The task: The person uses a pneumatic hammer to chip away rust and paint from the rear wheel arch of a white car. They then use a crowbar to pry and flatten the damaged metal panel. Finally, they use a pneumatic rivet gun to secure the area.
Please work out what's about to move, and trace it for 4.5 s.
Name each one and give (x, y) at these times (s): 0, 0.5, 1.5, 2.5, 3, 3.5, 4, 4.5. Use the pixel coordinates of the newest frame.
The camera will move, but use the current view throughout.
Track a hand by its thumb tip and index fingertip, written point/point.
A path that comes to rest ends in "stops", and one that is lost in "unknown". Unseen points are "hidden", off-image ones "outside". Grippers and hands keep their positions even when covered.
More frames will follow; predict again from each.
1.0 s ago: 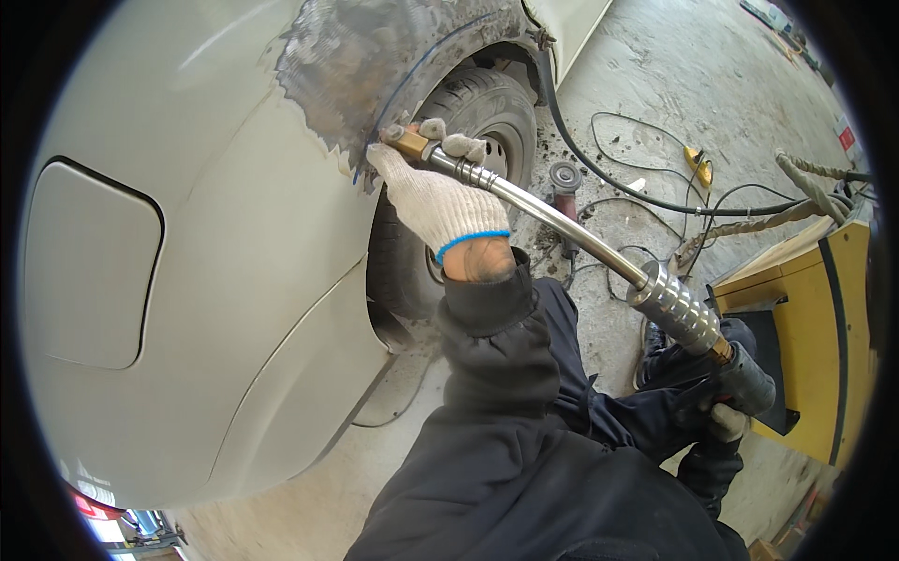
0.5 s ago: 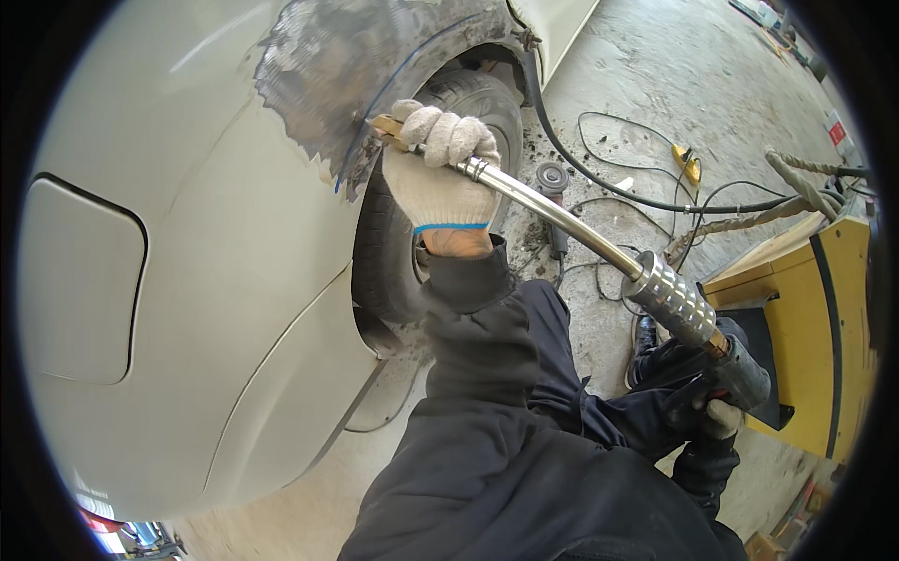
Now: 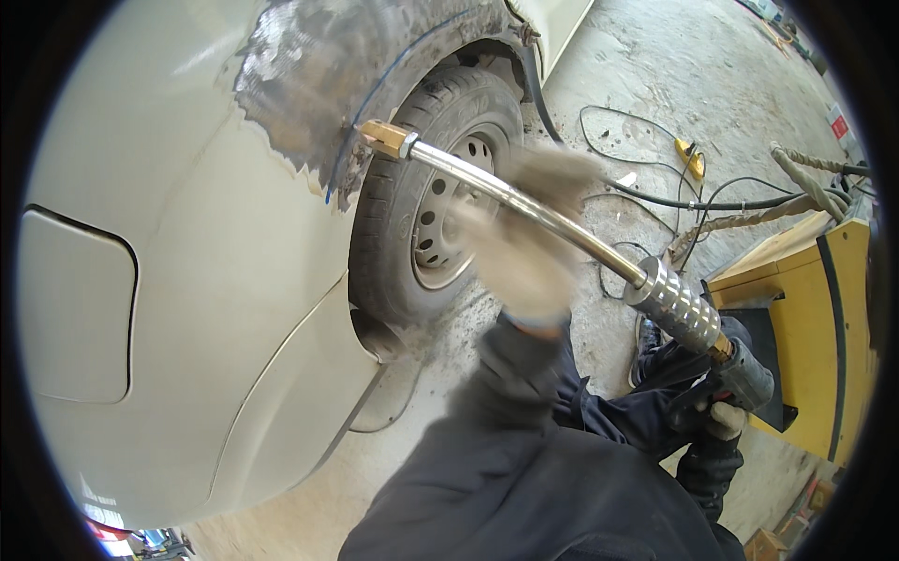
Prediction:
left hand: (443, 191)/(544, 118) (626, 227)/(656, 260) (418, 111)/(424, 130) (637, 230)/(664, 264) (343, 131)/(386, 115) (392, 96)/(407, 87) (524, 158)/(615, 139) (616, 211)/(636, 259)

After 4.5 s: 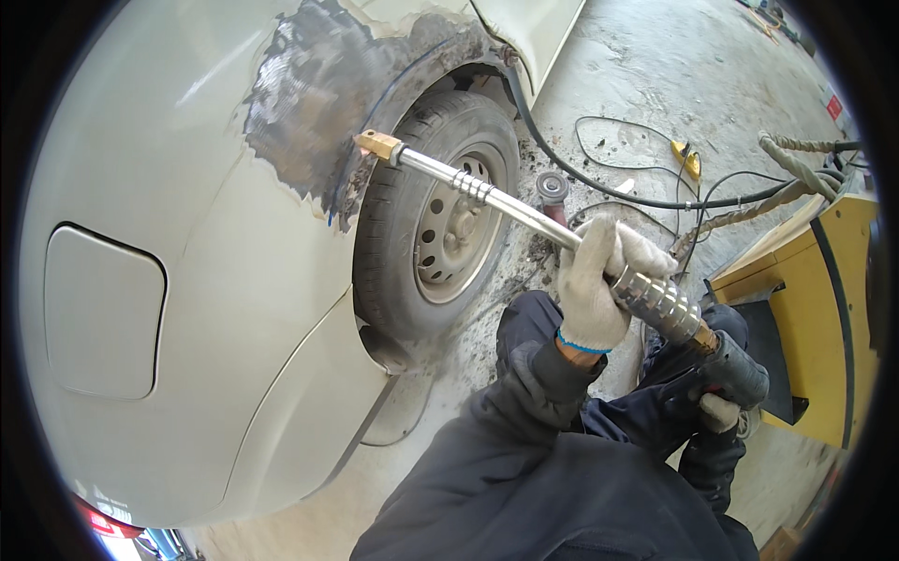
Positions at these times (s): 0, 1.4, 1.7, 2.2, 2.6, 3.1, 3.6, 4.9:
slide hammer dent puller with copper tip: (573, 241) (577, 249) (562, 246) (573, 249) (577, 247) (576, 262) (573, 268) (573, 273)
left hand: (590, 216)/(613, 260) (378, 145)/(396, 143) (565, 184)/(601, 229) (401, 154)/(449, 154) (359, 148)/(400, 137) (394, 155)/(394, 158) (388, 165)/(393, 162) (357, 171)/(382, 154)

